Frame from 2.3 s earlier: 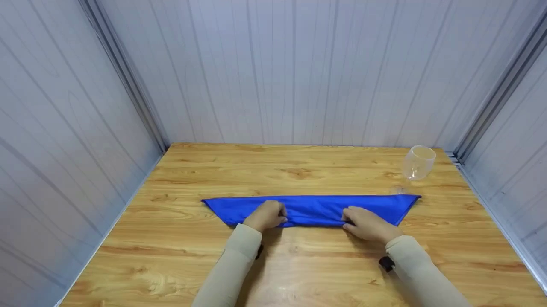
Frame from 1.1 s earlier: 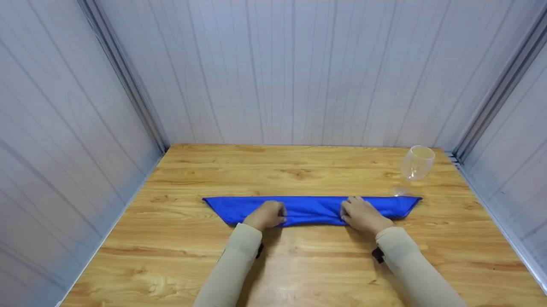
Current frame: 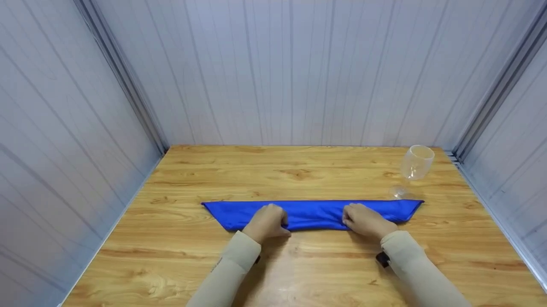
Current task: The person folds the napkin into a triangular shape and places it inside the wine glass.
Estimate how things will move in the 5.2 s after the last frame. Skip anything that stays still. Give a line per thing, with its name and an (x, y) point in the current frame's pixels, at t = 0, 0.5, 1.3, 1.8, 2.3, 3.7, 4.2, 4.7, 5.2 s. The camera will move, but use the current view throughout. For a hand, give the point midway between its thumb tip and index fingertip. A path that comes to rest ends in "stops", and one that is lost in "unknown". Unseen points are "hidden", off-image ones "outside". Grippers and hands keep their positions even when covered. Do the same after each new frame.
left hand: (286, 230) (280, 227) (282, 222) (283, 220) (284, 219) (284, 218) (284, 218) (282, 219) (282, 224)

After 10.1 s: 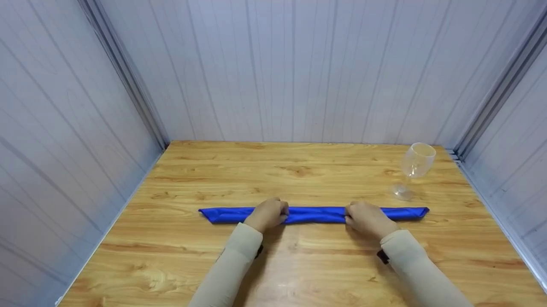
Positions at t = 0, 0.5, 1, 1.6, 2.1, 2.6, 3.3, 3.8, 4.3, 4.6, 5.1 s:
left hand: (284, 216) (284, 220) (281, 224) (284, 220) (285, 213) (285, 208) (285, 210) (286, 210) (285, 210) (286, 210) (296, 211)

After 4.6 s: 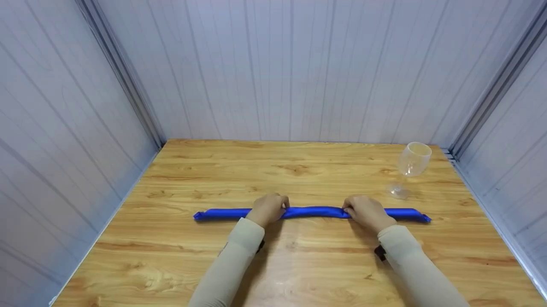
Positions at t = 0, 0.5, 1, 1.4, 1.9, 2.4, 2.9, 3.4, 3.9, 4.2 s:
blue cloth napkin: (314, 211) (314, 211) (314, 212) (313, 212) (313, 212) (313, 211) (312, 210) (312, 192) (316, 178) (318, 171)
left hand: (284, 209) (294, 210) (297, 214) (296, 212) (296, 212) (296, 213) (298, 207) (302, 192) (307, 178) (309, 170)
right hand: (342, 210) (341, 209) (342, 210) (340, 209) (326, 210) (324, 212) (321, 210) (318, 197) (320, 181) (321, 172)

